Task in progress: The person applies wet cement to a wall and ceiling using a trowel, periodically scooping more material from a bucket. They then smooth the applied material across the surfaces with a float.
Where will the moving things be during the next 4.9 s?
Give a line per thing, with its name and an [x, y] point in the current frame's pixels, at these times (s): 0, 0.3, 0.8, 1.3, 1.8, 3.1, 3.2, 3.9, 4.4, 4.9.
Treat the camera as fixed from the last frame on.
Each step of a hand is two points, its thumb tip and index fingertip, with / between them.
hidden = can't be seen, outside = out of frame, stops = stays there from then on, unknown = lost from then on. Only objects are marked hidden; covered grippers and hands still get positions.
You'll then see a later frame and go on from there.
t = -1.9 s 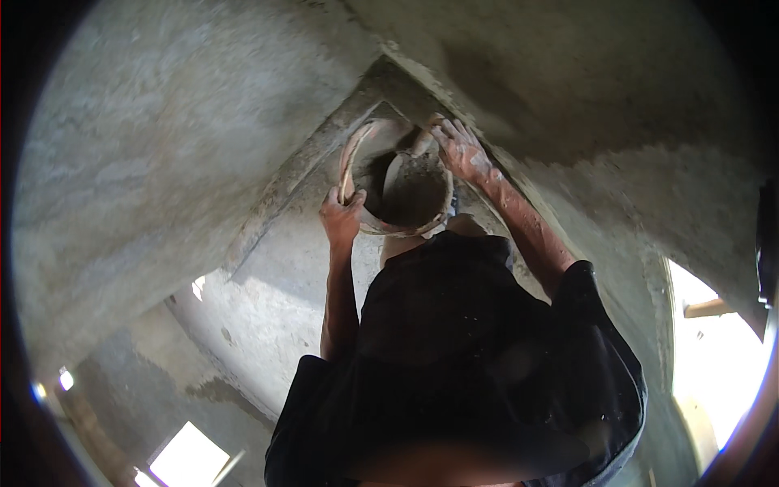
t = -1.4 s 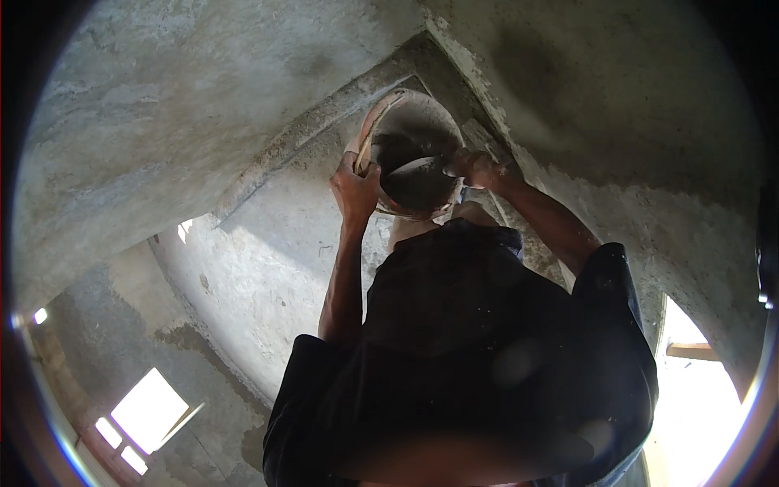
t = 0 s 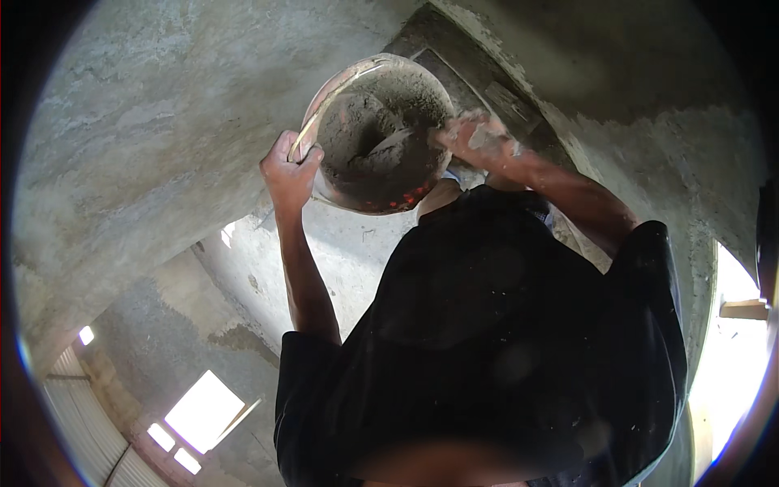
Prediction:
orange plastic mortar bucket: [377, 134] [386, 127] [381, 119] [387, 116] [386, 115] [400, 121] [398, 129] [383, 118] [408, 115] [395, 115]
wooden-handled metal trowel: [402, 140] [392, 130] [370, 125] [375, 130] [386, 108] [424, 136] [429, 144] [417, 117] [455, 136] [467, 117]
left hand: [317, 147]/[304, 147] [321, 145]/[310, 141] [305, 135]/[296, 133] [310, 127]/[301, 126] [310, 126]/[301, 123] [358, 98]/[347, 91] [364, 105]/[355, 100] [332, 122]/[318, 116] [366, 114]/[352, 108] [371, 106]/[353, 105]
right hand: [445, 149]/[438, 138] [434, 155]/[420, 138] [427, 155]/[398, 142] [435, 184]/[413, 156] [432, 145]/[411, 108] [455, 146]/[452, 140] [445, 154]/[448, 160] [449, 113]/[441, 138] [474, 141]/[494, 146] [500, 112]/[490, 101]

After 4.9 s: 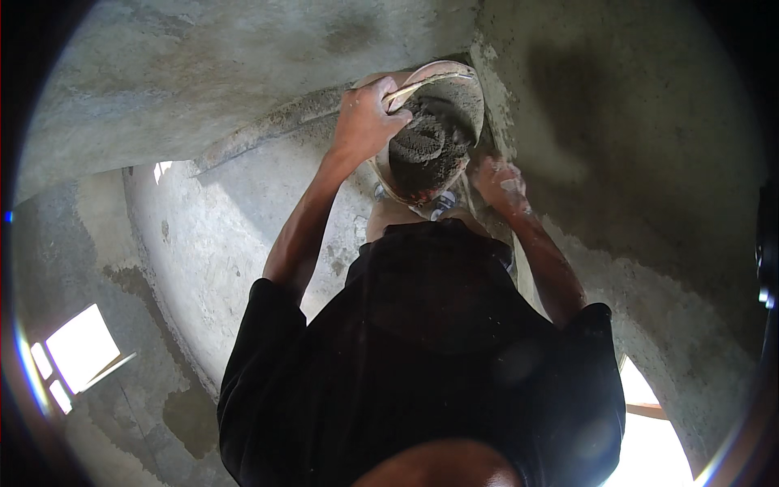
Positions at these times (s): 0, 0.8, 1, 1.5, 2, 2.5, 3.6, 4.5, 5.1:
orange plastic mortar bucket: [424, 131] [407, 125] [405, 116] [371, 142] [339, 200] [379, 162] [386, 117] [346, 180] [390, 147]
wooden-handled metal trowel: [463, 161] [442, 166] [437, 150] [391, 163] [495, 91] [420, 155] [401, 151] [486, 73] [421, 165]
left hand: [407, 112]/[390, 102] [393, 124]/[384, 121] [395, 115]/[386, 112] [348, 164]/[338, 167] [322, 215]/[316, 217] [367, 177]/[357, 176] [367, 130]/[357, 129] [335, 190]/[329, 190] [379, 162]/[370, 162]
right hand: [492, 169]/[490, 157] [457, 183]/[467, 163] [460, 177]/[468, 160] [420, 185]/[425, 174] [492, 104]/[492, 114] [442, 176]/[447, 165] [427, 171]/[437, 162] [487, 92]/[484, 100] [433, 187]/[433, 172]

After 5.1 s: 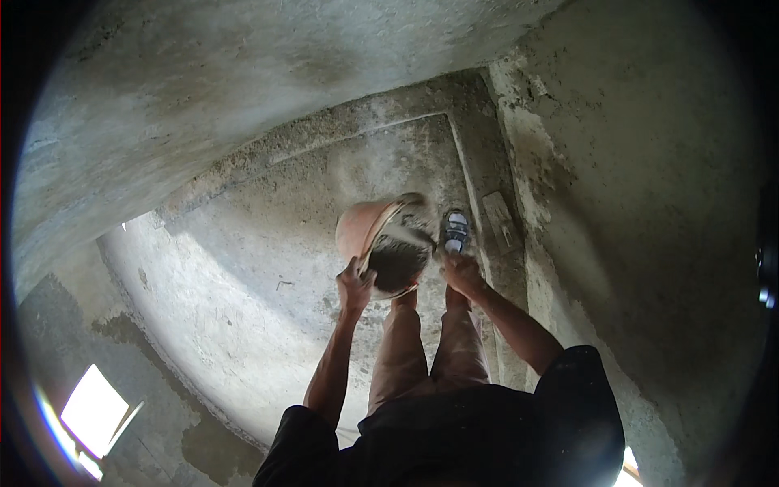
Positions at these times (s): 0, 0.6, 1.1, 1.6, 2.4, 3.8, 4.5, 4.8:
orange plastic mortar bucket: [387, 245] [387, 223] [360, 218] [340, 268] [390, 232] [358, 246] [369, 255] [394, 234]
wooden-handled metal trowel: [426, 239] [399, 260] [389, 239] [506, 167] [425, 211] [386, 259] [422, 251] [434, 213]
left hand: [373, 269]/[361, 270] [370, 251]/[358, 251] [326, 252]/[315, 258] [335, 281]/[326, 281] [379, 259]/[365, 259] [331, 269]/[322, 275] [356, 276]/[345, 274] [383, 257]/[372, 259]
right hand: [441, 266]/[442, 249] [435, 287]/[432, 262] [426, 271]/[429, 252] [528, 172]/[516, 176] [442, 240]/[441, 234] [431, 257]/[425, 246] [455, 276]/[455, 260] [451, 240]/[450, 228]

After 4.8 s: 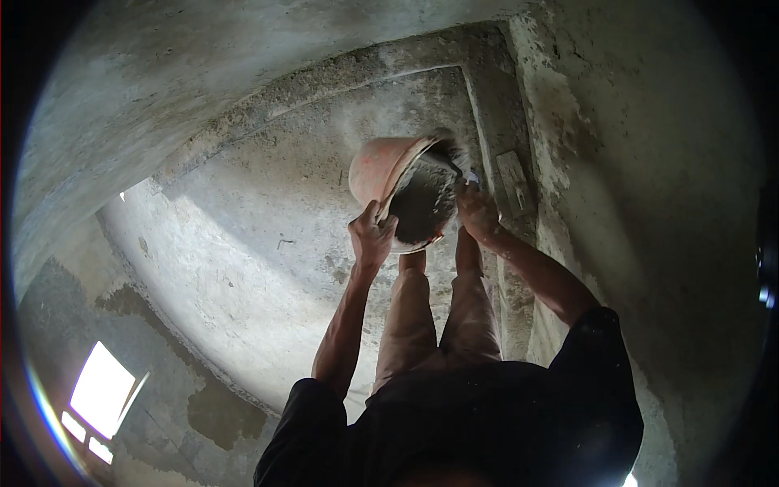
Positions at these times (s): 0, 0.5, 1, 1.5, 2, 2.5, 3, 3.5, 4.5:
orange plastic mortar bucket: [405, 190] [394, 171] [355, 183] [343, 265] [375, 209] [406, 166] [387, 175] [354, 205] [380, 202]
wooden-handled metal trowel: [448, 168] [413, 214] [383, 207] [530, 108] [432, 220] [423, 178] [393, 215] [377, 227] [424, 186]
left hand: [392, 215]/[380, 217] [374, 193]/[357, 207] [332, 211]/[321, 224] [331, 278]/[323, 283] [358, 239]/[347, 241] [394, 200]/[380, 195] [348, 190]/[336, 212] [325, 237]/[315, 243] [365, 230]/[353, 237]
right hand: [464, 199]/[464, 186] [455, 243]/[449, 216] [449, 217]/[430, 203] [536, 122]/[528, 126] [462, 255]/[469, 235] [443, 205]/[448, 203] [444, 248]/[434, 223] [429, 250]/[416, 225] [458, 226]/[455, 208]

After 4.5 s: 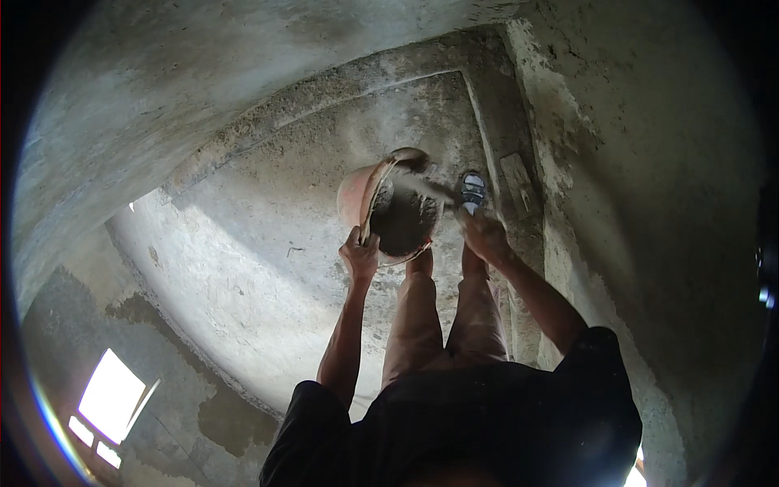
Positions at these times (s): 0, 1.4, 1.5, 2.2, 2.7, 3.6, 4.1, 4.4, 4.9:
orange plastic mortar bucket: [389, 207] [351, 218] [350, 223] [385, 206] [412, 173] [364, 209] [351, 252] [382, 209] [414, 159]
wooden-handled metal trowel: [432, 191] [352, 257] [356, 248] [440, 211] [420, 194] [371, 257] [535, 143] [455, 206] [434, 170]
left hand: [375, 234]/[363, 241] [328, 246]/[321, 256] [327, 252]/[320, 261] [363, 233]/[352, 240] [398, 203]/[382, 207] [333, 234]/[326, 247] [329, 272]/[323, 281] [361, 237]/[350, 243] [400, 192]/[388, 201]
right hand: [466, 230]/[463, 212] [415, 253]/[397, 237] [415, 249]/[396, 236] [470, 250]/[473, 228] [446, 216]/[445, 197] [428, 270]/[410, 249] [533, 124]/[525, 136] [475, 251]/[477, 233] [449, 207]/[446, 193]

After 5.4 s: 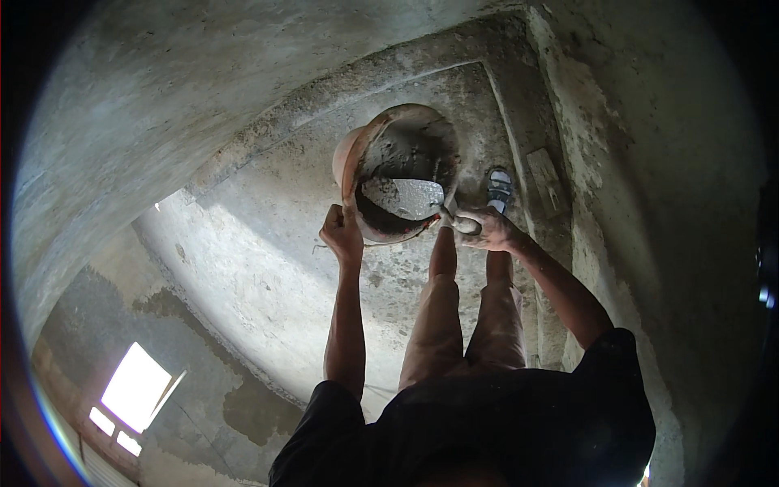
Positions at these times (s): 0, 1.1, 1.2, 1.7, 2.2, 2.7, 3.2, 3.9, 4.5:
orange plastic mortar bucket: [398, 172] [396, 214] [412, 198] [431, 154] [426, 194] [405, 231] [419, 231] [421, 201] [429, 202]
wooden-handled metal trowel: [411, 200] [520, 208] [491, 210] [522, 117] [523, 54] [382, 155] [540, 84] [507, 63] [530, 46]
left hand: [347, 201]/[346, 221] [379, 237]/[371, 245] [386, 226]/[376, 235] [417, 177]/[410, 186] [408, 222]/[401, 232] [387, 261]/[382, 268] [393, 264]/[384, 269] [412, 234]/[406, 244] [409, 239]/[404, 245]
right hand: [464, 243]/[452, 216] [539, 229]/[529, 229] [509, 244]/[504, 244] [528, 142]/[538, 138] [525, 72]/[539, 68] [431, 176]/[426, 160] [530, 110]/[519, 113] [519, 84]/[529, 81] [531, 72]/[545, 66]

